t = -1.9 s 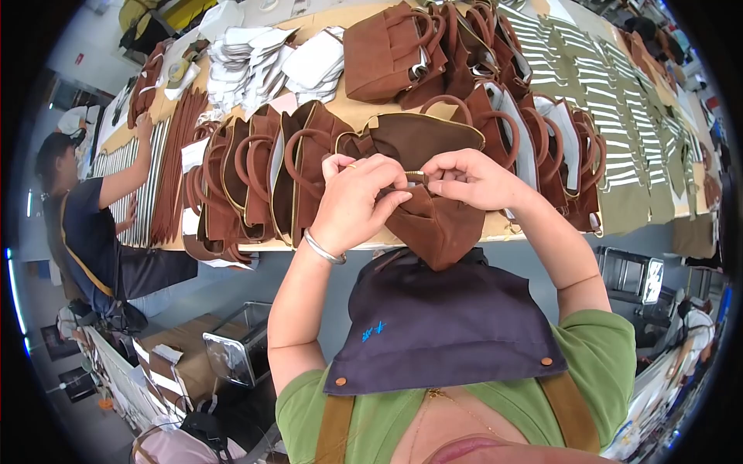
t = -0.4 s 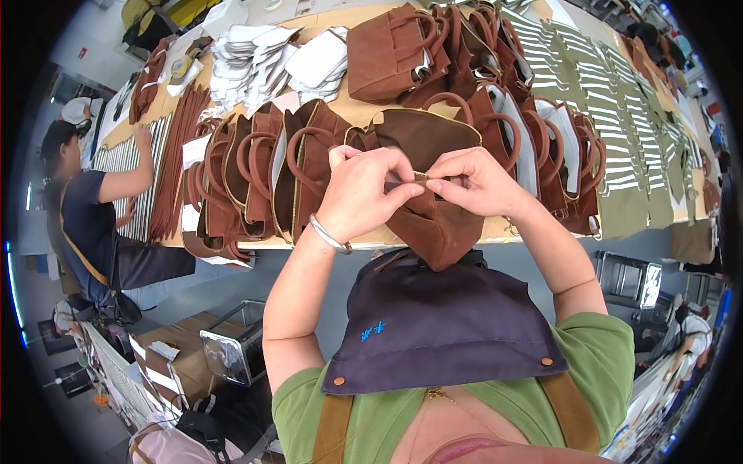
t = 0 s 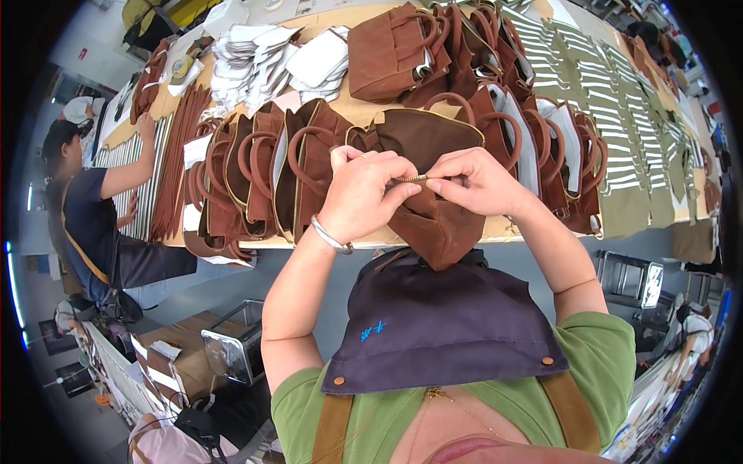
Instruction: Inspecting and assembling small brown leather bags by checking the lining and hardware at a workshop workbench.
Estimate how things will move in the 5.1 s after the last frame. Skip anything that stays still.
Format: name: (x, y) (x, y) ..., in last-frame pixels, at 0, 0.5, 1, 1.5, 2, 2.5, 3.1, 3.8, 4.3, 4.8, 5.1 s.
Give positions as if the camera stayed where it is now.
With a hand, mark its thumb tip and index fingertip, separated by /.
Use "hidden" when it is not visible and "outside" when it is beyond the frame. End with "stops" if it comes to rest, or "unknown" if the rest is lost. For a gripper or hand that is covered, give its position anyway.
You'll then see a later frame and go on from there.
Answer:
small brown leather handbag: (426, 186) (427, 186) (426, 184) (427, 182) (420, 192) (418, 191) (416, 190) (414, 189) (405, 172) (389, 176) (403, 182)
left hand: (414, 193)/(409, 186) (415, 192)/(413, 187) (408, 195)/(412, 190) (408, 196)/(410, 191) (399, 205)/(398, 202) (403, 208)/(402, 200) (399, 207)/(402, 198) (402, 205)/(403, 202) (401, 233)/(405, 231) (369, 226)/(353, 197) (345, 212)/(356, 180)
right hand: (431, 188)/(428, 186) (429, 209)/(435, 200) (427, 215)/(434, 209) (422, 214)/(428, 207) (463, 212)/(455, 184) (453, 214)/(443, 198) (448, 194)/(439, 194) (442, 193)/(437, 191) (438, 243)/(439, 239) (428, 125)/(417, 88) (451, 163)/(432, 123)

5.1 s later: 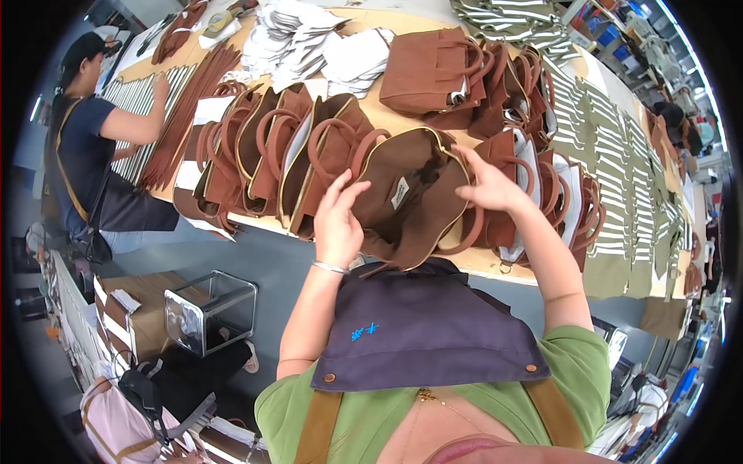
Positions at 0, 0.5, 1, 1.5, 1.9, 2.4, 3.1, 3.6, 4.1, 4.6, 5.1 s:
small brown leather handbag: (412, 197) (404, 212) (408, 205) (401, 209) (406, 202) (401, 208) (422, 232) (411, 226) (396, 248) stops
left hand: (348, 211)/(369, 183) (458, 172)/(451, 174) (461, 170)/(453, 159) (449, 161)/(451, 155) (461, 149)/(459, 144) (442, 168)/(440, 167) (375, 256)/(377, 256) (373, 269)/(362, 259) (329, 272)/(325, 275) (319, 284)/(321, 279) (345, 269)/(337, 261)
right hand: (461, 192)/(453, 149) (483, 192)/(484, 162) (466, 155)/(464, 159) (448, 140)/(451, 130) (457, 134)/(457, 134) (467, 133)/(469, 127) (501, 175)/(498, 169) (462, 166)/(453, 156) (465, 228)/(444, 213) (467, 238)/(447, 212) (382, 249)/(369, 244)

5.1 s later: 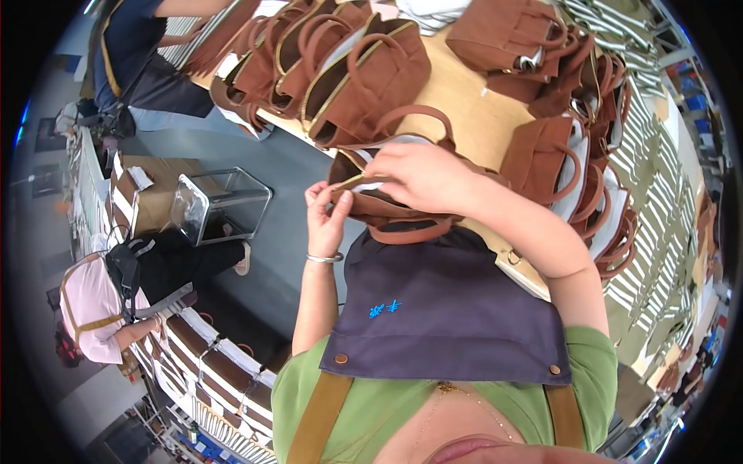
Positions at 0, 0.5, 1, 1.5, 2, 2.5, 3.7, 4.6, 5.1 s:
small brown leather handbag: (401, 191) (407, 187) (429, 152) (425, 147) (402, 124) stops
small brown leather handbag: (542, 162) (542, 162) (542, 162) (542, 162) (542, 162) (542, 162) (517, 170) (513, 174) (507, 170)
left hand: (349, 196)/(344, 186) (366, 201)/(363, 193) (381, 195)/(378, 182) (357, 175)/(351, 157) (369, 193)/(352, 161) (519, 208)/(524, 185) (509, 233)/(528, 232) (495, 178)/(499, 177) (483, 162)/(492, 163)
right hand: (390, 186)/(378, 176) (405, 184)/(401, 179) (527, 101)/(522, 92) (458, 159)/(446, 158) (446, 142)/(432, 146) (553, 220)/(584, 199) (525, 140)/(528, 145) (527, 188)/(511, 166) (528, 200)/(525, 187)

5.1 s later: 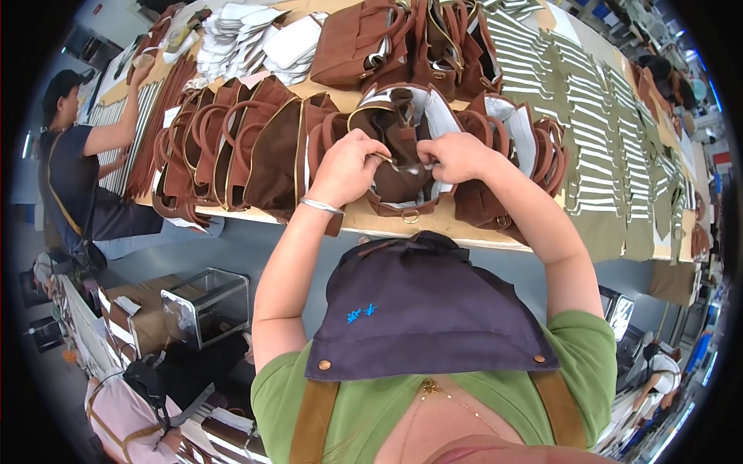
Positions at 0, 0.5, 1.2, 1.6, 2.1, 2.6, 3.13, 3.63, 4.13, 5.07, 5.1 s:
small brown leather handbag: (404, 157) (402, 143) (406, 189) (396, 190) (402, 191) (400, 192) (400, 190) (400, 191) (403, 192) stops
left hand: (376, 161)/(385, 158) (408, 157)/(405, 151) (409, 204)/(411, 188) (404, 190)/(399, 182) (402, 192)/(403, 185) (398, 189)/(397, 182) (414, 196)/(408, 191) (417, 200)/(410, 192) (419, 202)/(412, 200) stops
right hand: (442, 171)/(434, 162) (429, 167)/(424, 155) (429, 174)/(426, 166) (429, 174)/(427, 162) (420, 163)/(418, 153) (423, 170)/(416, 166) (428, 175)/(420, 170) (424, 180)/(420, 176) (435, 183)/(427, 182) (444, 179)/(433, 181) (446, 178)/(435, 180)

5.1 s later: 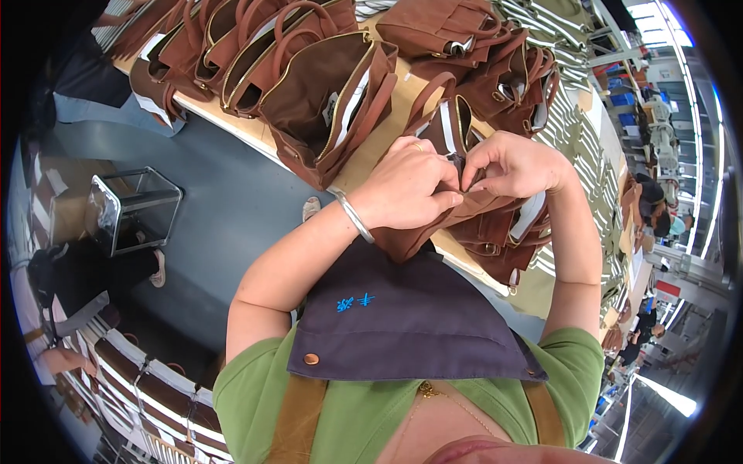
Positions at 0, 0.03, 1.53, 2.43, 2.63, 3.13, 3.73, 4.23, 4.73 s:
small brown leather handbag: (435, 186) (435, 186) (435, 183) (441, 185) (441, 184) (437, 175) (442, 174) stops
left hand: (456, 204)/(446, 196) (456, 203)/(445, 196) (455, 195)/(443, 188) (454, 197)/(462, 177) (451, 195)/(459, 179) (453, 190)/(453, 177) (453, 170)/(444, 167) stops
right hand: (480, 192)/(467, 188) (481, 191)/(469, 188) (476, 198)/(468, 185) (479, 198)/(476, 193) (477, 198)/(473, 191) (488, 188)/(474, 170) (472, 165)/(465, 159) stops

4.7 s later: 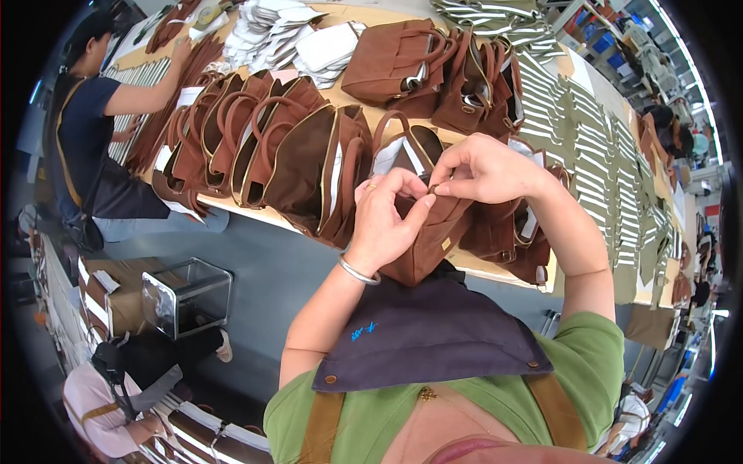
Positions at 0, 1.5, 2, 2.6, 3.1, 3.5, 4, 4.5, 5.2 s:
small brown leather handbag: (423, 206) (437, 217) (446, 218) (458, 218) (461, 219) stops
left hand: (432, 200)/(422, 197) (395, 208)/(408, 203) (412, 191)/(428, 188) (426, 170)/(428, 162) (429, 171)/(440, 180) (427, 166)/(439, 178) (429, 203)/(432, 196) (429, 207)/(429, 197) (438, 201)/(434, 183)
right hand: (442, 193)/(439, 189) (483, 216)/(486, 204) (493, 222)/(500, 214) (476, 181)/(470, 182) (479, 205)/(480, 201) (462, 192)/(459, 185) (456, 190)/(454, 188) (456, 207)/(452, 200) (466, 206)/(460, 207)

